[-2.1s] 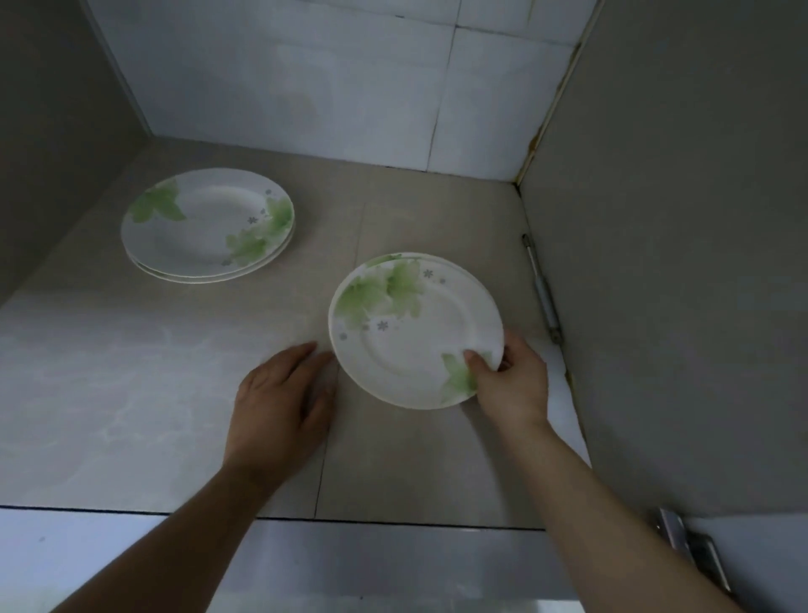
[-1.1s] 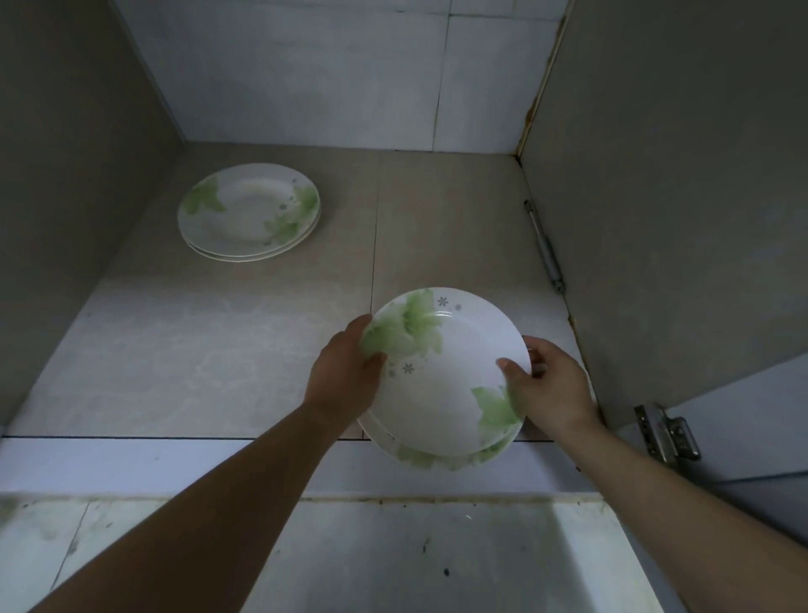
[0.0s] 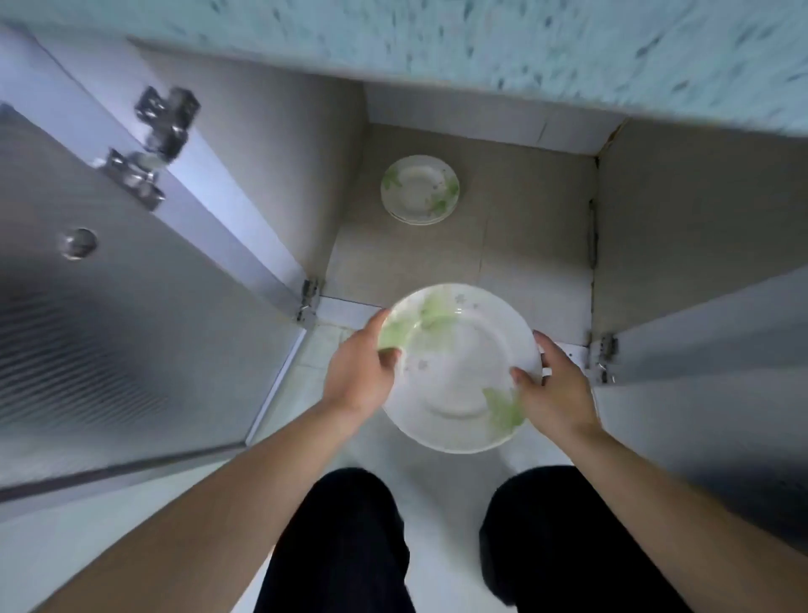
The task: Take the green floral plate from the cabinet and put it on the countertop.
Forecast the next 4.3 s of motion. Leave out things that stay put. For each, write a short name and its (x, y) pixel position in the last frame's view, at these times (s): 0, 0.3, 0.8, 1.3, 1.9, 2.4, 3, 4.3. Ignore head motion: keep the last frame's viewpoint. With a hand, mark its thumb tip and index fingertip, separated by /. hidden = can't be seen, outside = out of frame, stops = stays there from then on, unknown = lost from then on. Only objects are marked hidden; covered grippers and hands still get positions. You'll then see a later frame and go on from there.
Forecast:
green floral plate stack: (458, 368) (493, 550) hidden hidden hidden hidden hidden hidden
left hand: (395, 345)/(388, 305) (292, 470)/(289, 320) unknown
right hand: (516, 365)/(522, 326) (733, 586)/(783, 433) unknown

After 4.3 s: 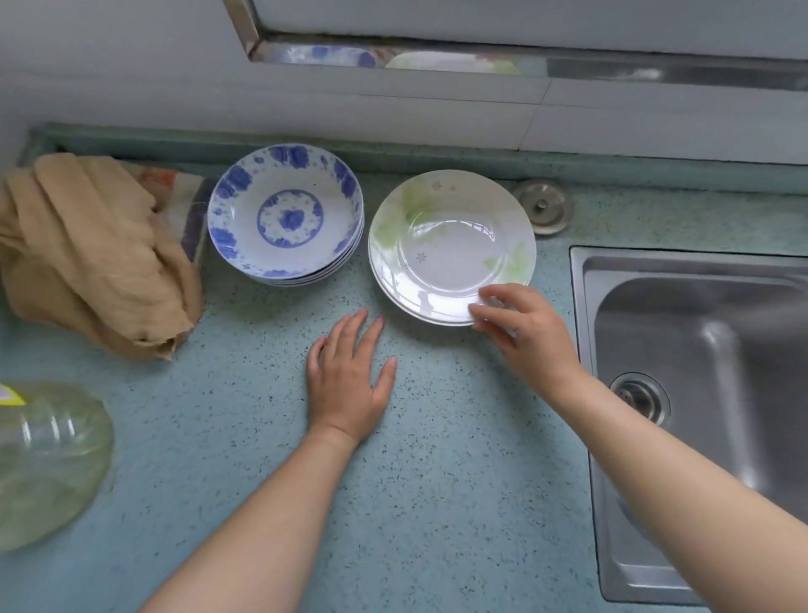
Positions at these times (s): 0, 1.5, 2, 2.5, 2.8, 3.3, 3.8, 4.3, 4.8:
left hand: (391, 359)/(377, 323) outside unknown
right hand: (478, 317)/(472, 311) outside unknown

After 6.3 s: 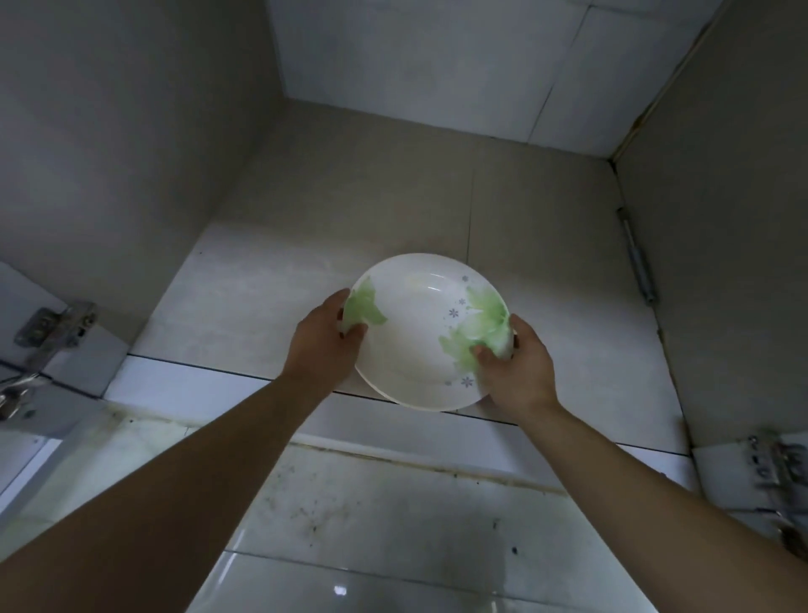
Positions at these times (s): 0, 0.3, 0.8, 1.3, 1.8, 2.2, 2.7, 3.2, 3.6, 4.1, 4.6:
green floral plate stack: (428, 331) (428, 360) (365, 433) hidden hidden hidden hidden hidden hidden hidden hidden
left hand: (362, 322)/(356, 286) (359, 350)/(348, 304) (260, 415)/(237, 353) unknown
right hand: (477, 345)/(489, 320) (494, 363)/(502, 341) (450, 420)/(468, 366) unknown

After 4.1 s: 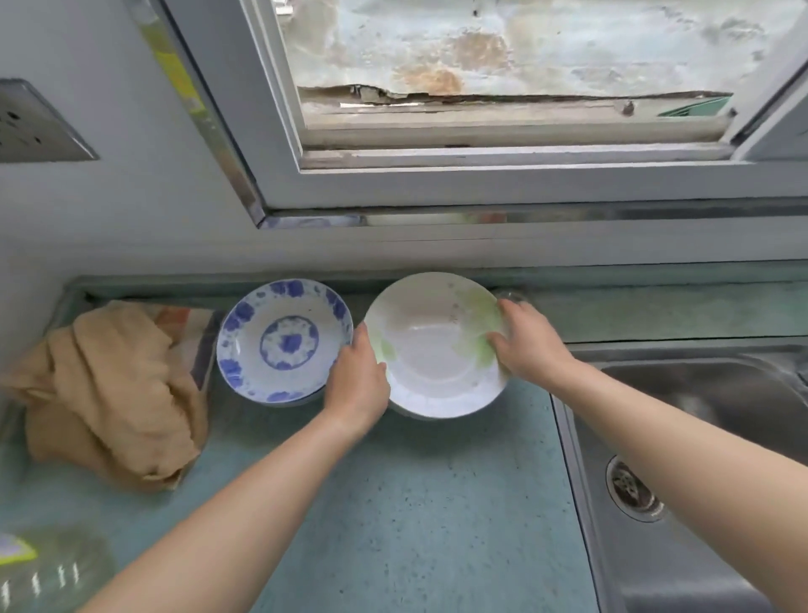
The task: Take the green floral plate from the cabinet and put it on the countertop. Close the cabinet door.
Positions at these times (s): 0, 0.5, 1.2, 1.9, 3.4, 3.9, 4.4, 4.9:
left hand: (378, 360)/(367, 321) (382, 373)/(361, 331) (394, 406)/(354, 362) outside unknown
right hand: (489, 333)/(496, 306) (484, 324)/(493, 291) (489, 364)/(505, 323) outside unknown

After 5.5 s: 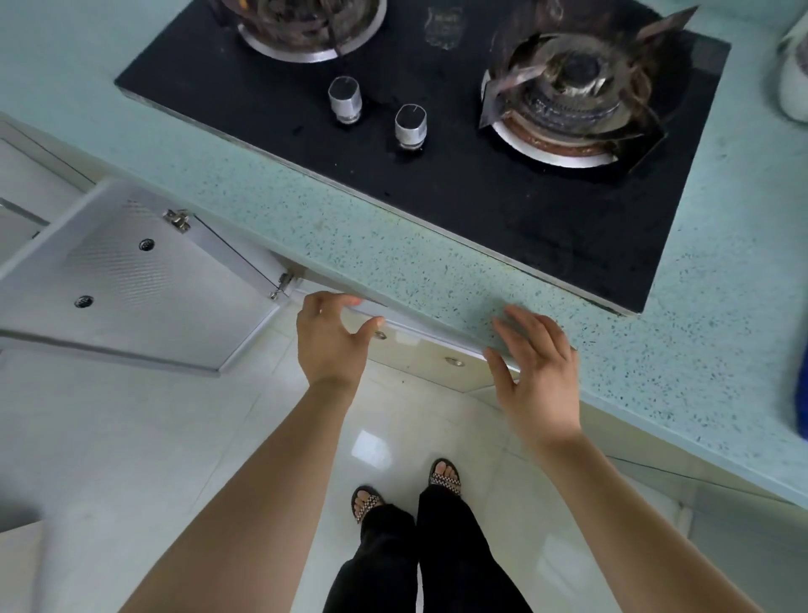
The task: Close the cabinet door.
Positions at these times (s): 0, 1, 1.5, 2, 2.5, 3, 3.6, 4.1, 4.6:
right-hinged cabinet door: (407, 348) (438, 351) stops
left-hinged cabinet door: (133, 281) (133, 281) (133, 281) (133, 281) (142, 276) (152, 310) (198, 308) (241, 289) (285, 276)
left hand: (378, 318)/(360, 298) outside outside/(12, 86) (91, 151)/(126, 139) (89, 154)/(119, 156) (84, 152)/(117, 156) (99, 164)/(138, 165) (215, 193)/(251, 194) (219, 196)/(253, 193)
right hand: (491, 347)/(497, 323) outside/(33, 204) (56, 148)/(121, 133) (49, 198)/(103, 205) (39, 224)/(67, 221) (63, 243)/(82, 254) (112, 264)/(131, 268) (215, 310)/(238, 311) (261, 253)/(304, 268)

